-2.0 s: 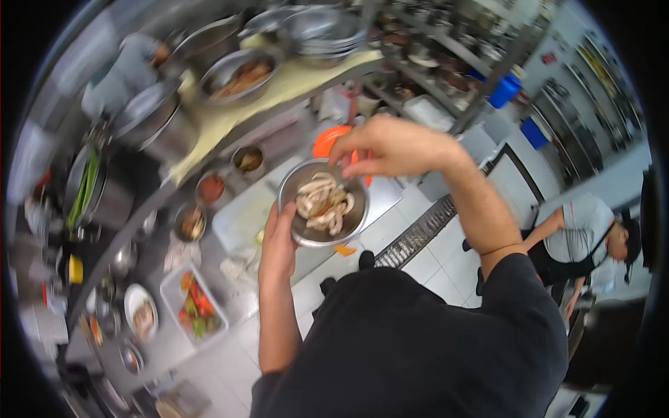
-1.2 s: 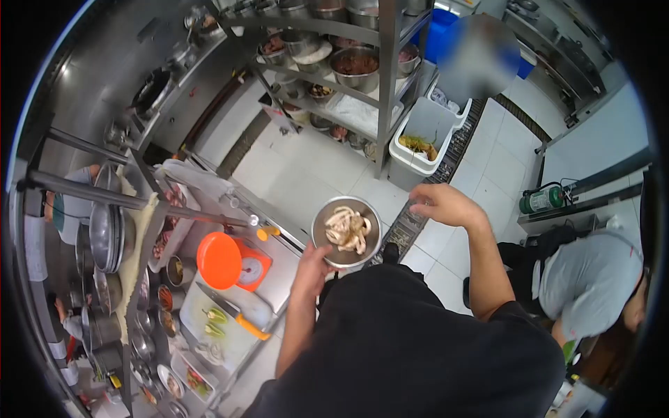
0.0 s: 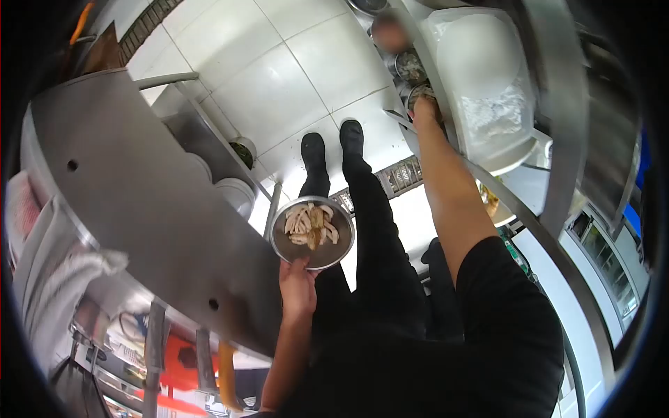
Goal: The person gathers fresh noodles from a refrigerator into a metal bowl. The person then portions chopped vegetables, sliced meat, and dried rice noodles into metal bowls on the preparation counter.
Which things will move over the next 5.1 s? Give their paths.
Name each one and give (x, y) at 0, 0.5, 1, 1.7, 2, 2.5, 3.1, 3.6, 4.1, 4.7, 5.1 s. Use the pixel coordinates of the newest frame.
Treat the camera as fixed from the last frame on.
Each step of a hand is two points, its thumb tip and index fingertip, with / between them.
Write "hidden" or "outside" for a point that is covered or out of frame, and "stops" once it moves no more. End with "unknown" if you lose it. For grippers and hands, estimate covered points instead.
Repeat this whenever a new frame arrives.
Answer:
small metal bowl of sliced meat: (311, 233) (327, 174) (342, 115) (351, 104) (348, 105) (323, 112) (320, 119) (320, 118) (329, 109) (325, 100) (320, 108)
handful of pale food strips: hidden (419, 102) (415, 97) (354, 108) (345, 106) (315, 108) (313, 115) (314, 113) (323, 105) hidden hidden
handful of round white slices: hidden hidden hidden hidden hidden hidden hidden hidden (428, 69) (315, 99) (310, 107)
left hand: (308, 257)/(300, 238) (315, 194)/(310, 180) (327, 126)/(326, 115) (336, 116)/(338, 106) (333, 116)/(334, 106) (308, 124)/(310, 116) (306, 129)/(308, 123) (307, 128)/(308, 121) (316, 119)/(318, 113) (313, 113)/(315, 107) (307, 121)/(309, 114)
right hand: (416, 94)/(424, 96) (411, 91)/(420, 86) (412, 95)/(419, 92) (371, 110)/(370, 107) (366, 115)/(364, 112) (430, 69)/(442, 69) (431, 57)/(440, 56) (429, 56)/(436, 54) (426, 59)/(432, 59) (398, 74)/(403, 68) (403, 64)/(407, 58)

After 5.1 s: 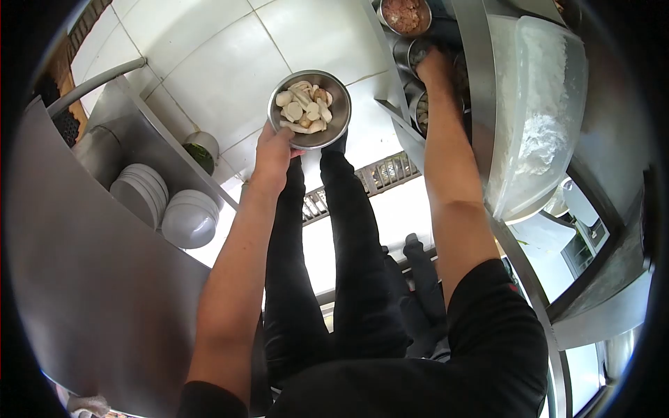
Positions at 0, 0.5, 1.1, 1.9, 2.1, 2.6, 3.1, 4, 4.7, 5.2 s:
small metal bowl of sliced meat: (309, 110) (306, 108) (320, 113) (328, 149) (344, 176) (404, 242) (422, 311) hidden hidden outside
handful of round white slices: (294, 108) (290, 106) (303, 108) (306, 138) (320, 161) (380, 215) (384, 255) hidden hidden hidden
handful of raw shrimp: (423, 57) (423, 55) (339, 116) (317, 112) (334, 135) (403, 195) (418, 221) hidden hidden outside
left hand: (290, 130)/(292, 117) (287, 129)/(288, 115) (300, 138)/(302, 116) (301, 169)/(304, 145) (315, 192)/(318, 165) (367, 240)/(373, 215) (363, 299)/(376, 260) unknown
right hand: (423, 54)/(427, 46) (417, 53)/(424, 53) (336, 132)/(342, 113) (506, 275)/(508, 270) (472, 289)/(493, 273) (432, 308)/(452, 293) (452, 369)/(459, 366) unknown

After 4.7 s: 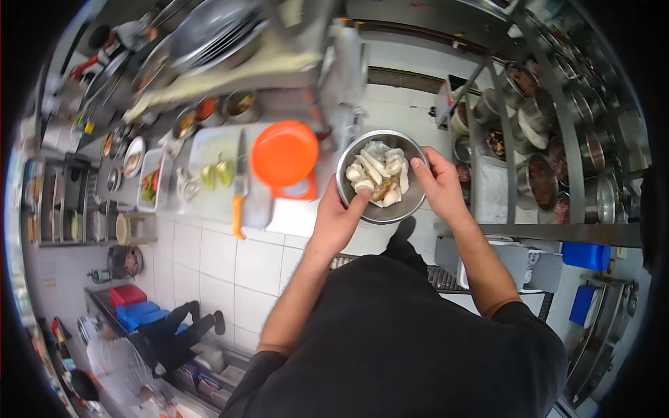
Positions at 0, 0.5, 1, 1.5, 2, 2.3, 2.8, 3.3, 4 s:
small metal bowl of sliced meat: (384, 177) (186, 278) (156, 291) (112, 251) (98, 195) (101, 180) stops
shiny metal bowl: hidden (167, 101) (167, 101) (167, 101) (167, 101) (167, 101) (167, 101) (167, 110) (112, 241)
handful of raw shrimp: (393, 160) (174, 270) (149, 285) hidden hidden hidden hidden hidden hidden
left hand: (367, 191)/(357, 171) (180, 300)/(180, 285) (154, 303)/(156, 297) (109, 261)/(112, 257) (96, 199)/(98, 197) (102, 182)/(102, 179) (98, 193)/(101, 191) (101, 226)/(103, 224) (112, 250)/(121, 244)
right hand: (411, 164)/(406, 160) (189, 273)/(191, 263) (171, 160)/(167, 151) (167, 153)/(162, 145) (138, 173)/(138, 161) (127, 199)/(128, 190) (124, 192)/(124, 185) (168, 112)/(171, 114) (123, 247)/(121, 244)

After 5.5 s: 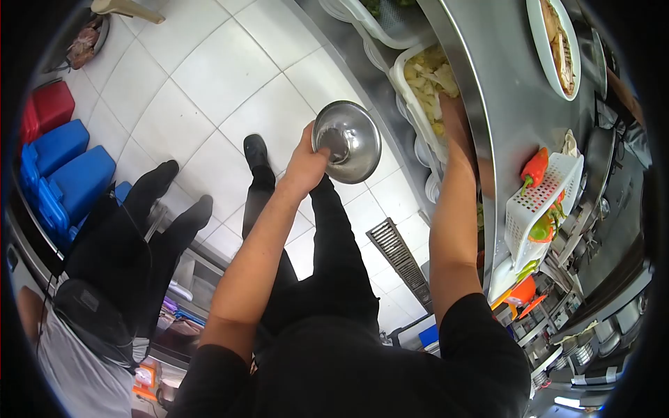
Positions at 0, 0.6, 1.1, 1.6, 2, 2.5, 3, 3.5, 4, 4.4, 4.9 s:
shiny metal bowl: (346, 142) (379, 132) (434, 99) (441, 98) (446, 117) (441, 193) (433, 197) (379, 153) (390, 157) (398, 228) (436, 274)
handful of chopped cabbage: (436, 89) (434, 90) (456, 134) (451, 125) (446, 118) (431, 184) (446, 208) (374, 149) (387, 153) (394, 224) (435, 271)
left hand: (324, 150)/(315, 122) (351, 142)/(340, 109) (418, 92)/(396, 67) (438, 103)/(433, 80) (433, 107)/(429, 86) (406, 179)/(406, 150) (397, 193)/(400, 177) (344, 160)/(343, 143) (358, 155)/(357, 140) (383, 216)/(384, 203) (434, 263)/(433, 257)
right hand: (443, 92)/(459, 74) (415, 94)/(433, 77) (462, 110)/(478, 101) (439, 115)/(435, 107) (449, 138)/(456, 129) (449, 176)/(469, 165) (446, 238)/(451, 225) (440, 111)/(442, 102) (429, 150)/(428, 142) (440, 268)/(448, 262) (480, 263)/(483, 260)

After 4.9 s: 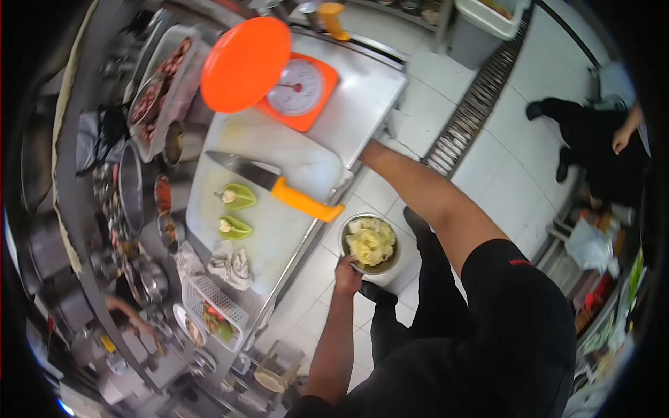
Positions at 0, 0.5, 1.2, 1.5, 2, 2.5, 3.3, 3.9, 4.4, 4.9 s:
shiny metal bowl: (370, 245) (374, 216) (376, 198) (381, 202) (331, 307) (273, 372) (209, 370) (191, 360) stops
handful of chopped cabbage: (370, 242) (372, 215) (371, 197) (375, 213) (317, 329) (269, 391) (207, 377) (198, 384) hidden hidden
handful of carrot strips: hidden hidden hidden (375, 201) (304, 332) (268, 373) (207, 371) (186, 359) stops
left hand: (354, 256)/(356, 248) (360, 234)/(360, 225) (362, 217)/(362, 209) (371, 222)/(370, 212) (324, 325)/(321, 309) (277, 388)/(274, 379) (215, 379)/(216, 376) (213, 387)/(211, 381) (296, 379)/(298, 375) (289, 374)/(290, 370)
right hand: (345, 147)/(342, 139) (350, 145)/(346, 139) (350, 137)/(347, 130) (374, 202)/(368, 195) (318, 337)/(303, 328) (257, 399)/(250, 398) (236, 393)/(234, 391) (260, 379)/(259, 378) (251, 344)/(253, 342) (246, 344)/(252, 347)

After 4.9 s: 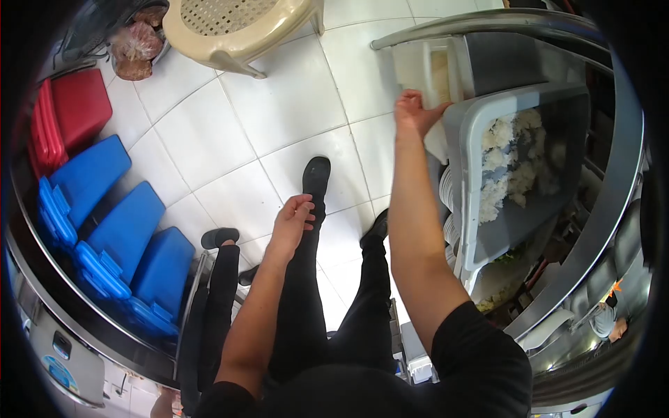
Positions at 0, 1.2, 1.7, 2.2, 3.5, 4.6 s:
translucent plastic noodle drawer: (426, 89) (405, 102) (405, 102) (406, 98) (405, 100) (419, 102)
bundle of dried rice noodles: hidden (418, 105) (411, 106) (406, 110) (416, 118) (413, 141)
left hand: (306, 205)/(311, 198) (398, 96)/(396, 86) (391, 98)/(391, 84) (364, 101)/(359, 107) (398, 107)/(402, 105) (384, 139)/(386, 123)
right hand: (449, 104)/(424, 90) (423, 127)/(417, 131) (425, 114)/(418, 113) (424, 133)/(420, 127) (430, 144)/(423, 135) (425, 161)/(419, 155)

